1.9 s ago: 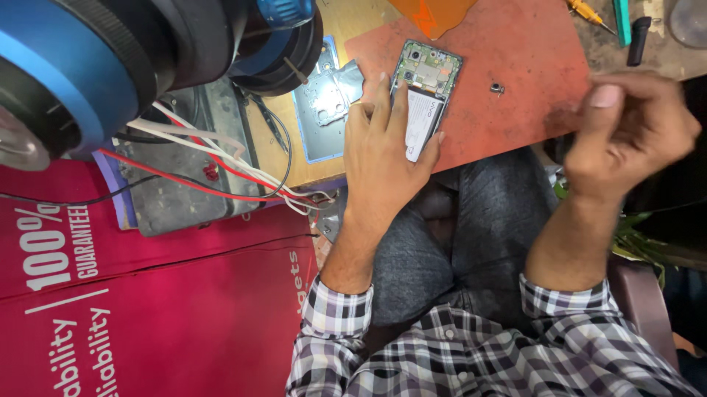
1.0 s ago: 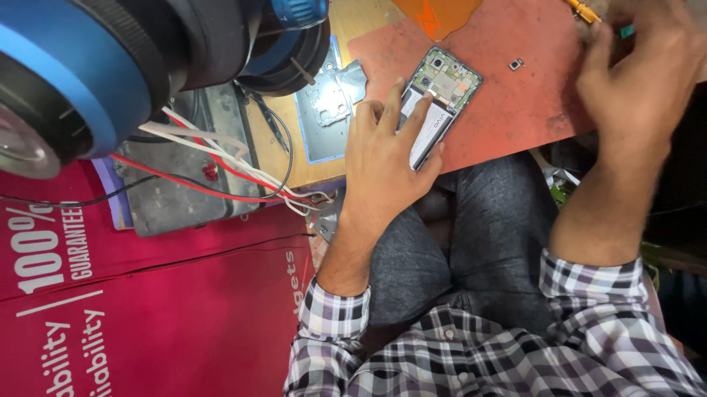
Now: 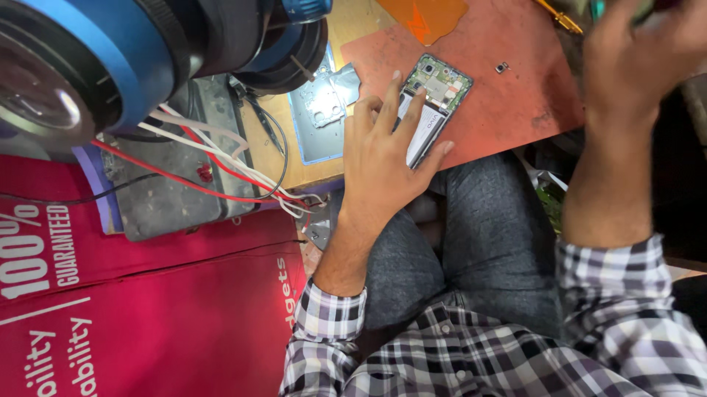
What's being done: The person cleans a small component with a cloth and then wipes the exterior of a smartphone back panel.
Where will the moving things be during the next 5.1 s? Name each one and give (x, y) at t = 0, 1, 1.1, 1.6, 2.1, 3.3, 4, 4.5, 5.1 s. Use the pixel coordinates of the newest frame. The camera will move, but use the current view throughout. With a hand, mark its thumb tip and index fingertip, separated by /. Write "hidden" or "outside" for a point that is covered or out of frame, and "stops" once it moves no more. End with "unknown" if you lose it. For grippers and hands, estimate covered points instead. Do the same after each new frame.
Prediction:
opened smartphone: (425, 111) (410, 117) stops
light green cloth: (598, 9) (466, 142) (470, 144) (483, 164) (471, 157) (499, 164) (484, 165) (491, 157) (477, 162)
left hand: (446, 144)/(420, 91) (416, 154)/(434, 144) (418, 167)/(434, 150) (461, 165)/(455, 159) (460, 159)/(458, 125) (480, 154)/(478, 148) (462, 145)/(460, 140) (467, 139)/(461, 131) (449, 147)/(447, 142)
right hand: (642, 6)/outside (488, 138)/(495, 124) (503, 141)/(507, 124) (506, 151)/(516, 134) (503, 165)/(511, 102) (501, 163)/(507, 150) (480, 159)/(482, 140) (481, 143)/(483, 131) (466, 151)/(472, 135)

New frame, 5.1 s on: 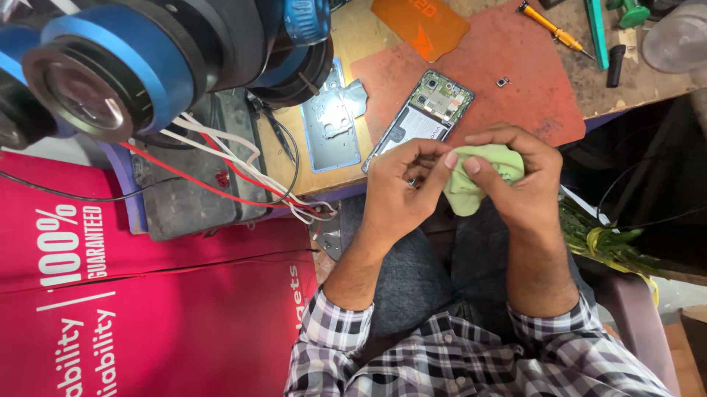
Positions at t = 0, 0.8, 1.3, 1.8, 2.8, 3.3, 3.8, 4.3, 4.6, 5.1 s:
light green cloth: (481, 173) (464, 181) (467, 163) (451, 188) (460, 185) (463, 179) (457, 186) (458, 196) (461, 180) (473, 184)
left hand: (452, 158)/(450, 154) (454, 186)/(443, 177) (437, 166)/(436, 162) (442, 173)/(442, 172) (440, 176)/(436, 177) (456, 188)/(442, 168) (452, 180)/(445, 171) (442, 176)/(449, 178) (442, 170)/(440, 175) (440, 174)/(439, 165)
right hand: (469, 162)/(474, 146) (472, 155)/(472, 150) (469, 165)/(474, 148) (467, 159)/(477, 153) (472, 168)/(479, 154) (470, 177)/(478, 160) (469, 178)/(475, 164) (460, 186)/(456, 175) (454, 190)/(455, 161) (461, 175)/(465, 162)

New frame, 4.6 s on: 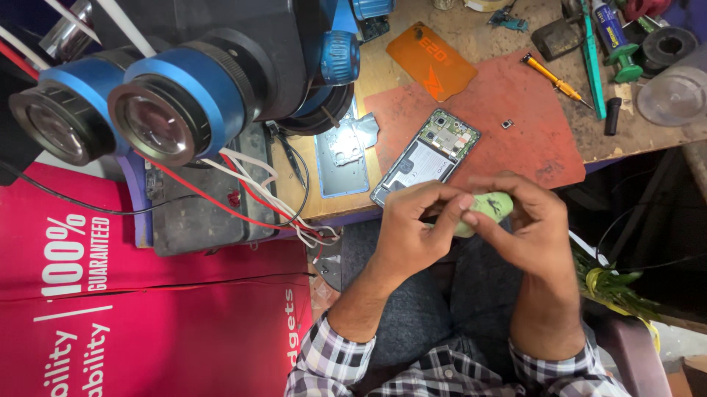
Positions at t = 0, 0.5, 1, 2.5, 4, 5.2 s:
opened smartphone: (426, 163) (426, 163) (426, 163) (443, 149) (411, 149) (411, 149)
small camera module: (507, 124) (507, 124) (507, 124) (517, 119) hidden (480, 202)
light green cloth: (484, 210) (494, 214) (490, 201) (557, 147) (501, 185) (510, 217)
left hand: (467, 199)/(463, 202) (464, 202)/(463, 193) (464, 197)/(458, 194) (455, 173)/(438, 143) (458, 175)/(459, 157) (470, 214)/(474, 195)
right hand: (475, 218)/(479, 190) (481, 204)/(487, 192) (480, 201)/(488, 187) (533, 124)/(536, 116) (474, 172)/(474, 165) (485, 197)/(499, 195)

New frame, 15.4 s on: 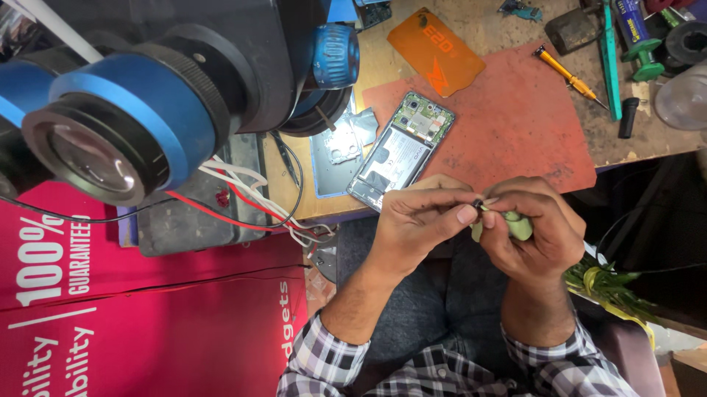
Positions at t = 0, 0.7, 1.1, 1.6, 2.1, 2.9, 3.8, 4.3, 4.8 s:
opened smartphone: (402, 152) (402, 152) (402, 152) (402, 152) (402, 152) (402, 152) (414, 149) (412, 163) (412, 163)
small camera module: (478, 205) (481, 205) (480, 206) (469, 189) (460, 175) hidden (493, 110) stops
light green cloth: (514, 225) (512, 225) (510, 226) (546, 221) (533, 194) (509, 183) (551, 102) (514, 96) (551, 103)
left hand: (467, 214)/(477, 199) (467, 214)/(476, 201) (468, 215)/(477, 201) (490, 365)/(495, 357) (446, 178)/(461, 172) (450, 175)/(447, 167) (427, 176)/(403, 134) (367, 155)/(352, 119) (324, 160)/(315, 122)
right hand: (485, 203)/(499, 200) (486, 202)/(500, 199) (485, 202)/(501, 199) (565, 202)/(573, 195) (518, 167)/(527, 165) (481, 170)/(478, 157) (531, 94)/(528, 74) (507, 107)/(506, 88) (374, 138)/(356, 121)

